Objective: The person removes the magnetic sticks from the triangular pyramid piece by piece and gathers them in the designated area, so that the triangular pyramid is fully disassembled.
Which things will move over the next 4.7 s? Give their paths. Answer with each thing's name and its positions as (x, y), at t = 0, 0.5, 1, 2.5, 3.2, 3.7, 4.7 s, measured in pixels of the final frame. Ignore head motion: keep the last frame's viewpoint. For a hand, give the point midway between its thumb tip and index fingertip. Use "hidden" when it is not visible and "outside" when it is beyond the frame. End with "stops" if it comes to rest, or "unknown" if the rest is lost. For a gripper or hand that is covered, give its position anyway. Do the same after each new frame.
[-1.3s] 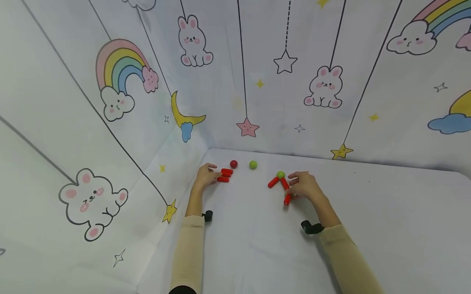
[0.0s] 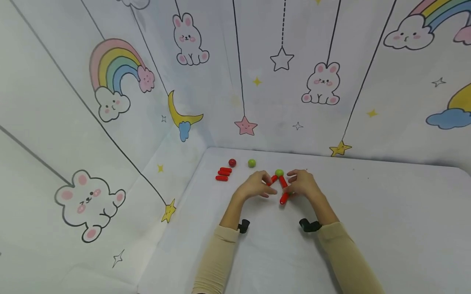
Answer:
red magnetic stick: (283, 198) (284, 200) (283, 196) (241, 178) (221, 179) stops
left hand: (275, 187) (286, 192) (280, 192) (239, 174) (215, 174) (215, 175) (225, 168)

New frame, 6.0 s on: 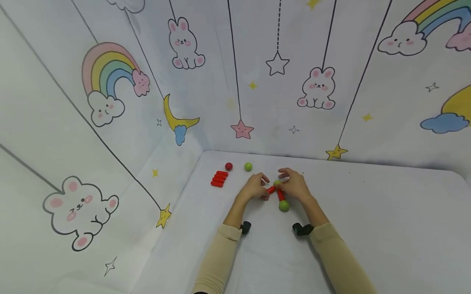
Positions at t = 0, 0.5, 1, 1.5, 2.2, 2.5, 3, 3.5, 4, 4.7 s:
red magnetic stick: (271, 189) (270, 190) (262, 191) (237, 183) (218, 186) stops
green magnetic ball: (277, 185) (277, 185) (279, 183) (279, 183) (279, 183) (278, 183) (277, 184) (274, 185) (268, 192) (266, 195)
left hand: (270, 189) (269, 187) (260, 184) (234, 176) (212, 181) (211, 182) (210, 182) (213, 172) (232, 173) (268, 188)
right hand: (280, 178) (279, 179) (282, 178) (282, 178) (282, 178) (282, 179) (280, 182) (280, 182) (274, 186) (273, 188)

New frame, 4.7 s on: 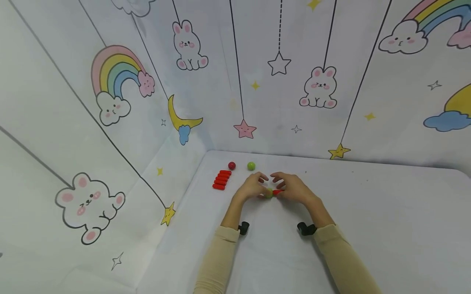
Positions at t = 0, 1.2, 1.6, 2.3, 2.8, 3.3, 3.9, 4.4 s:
green magnetic ball: (269, 194) (269, 192) (269, 191) (267, 177) hidden hidden (269, 167) (275, 168)
left hand: (271, 187) (274, 186) (273, 184) (270, 171) (267, 162) (268, 161) (271, 163) (274, 177)
right hand: (275, 186) (274, 184) (274, 184) (277, 187) (277, 189) (284, 190) (294, 192) (291, 192)

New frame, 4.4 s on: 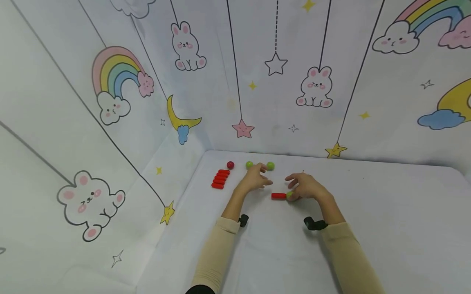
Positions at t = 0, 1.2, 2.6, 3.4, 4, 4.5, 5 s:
red magnetic stick: (279, 196) (269, 194) (218, 187) (215, 189) stops
green magnetic ball: (291, 197) (280, 197) stops
left hand: (271, 176) (268, 187) (213, 178) (211, 182) (210, 181) (217, 172) (239, 173)
right hand: (289, 191) (280, 191) stops

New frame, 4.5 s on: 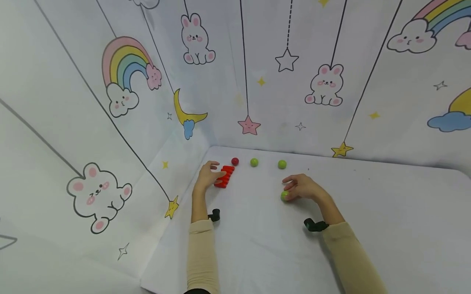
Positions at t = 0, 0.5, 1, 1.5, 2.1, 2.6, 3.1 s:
green magnetic ball: (285, 195) (283, 194) (280, 190) (276, 174) (268, 163) stops
left hand: (223, 169) (245, 170) (252, 174) stops
right hand: (286, 190) (283, 189) (280, 186) (275, 171) (267, 160) stops

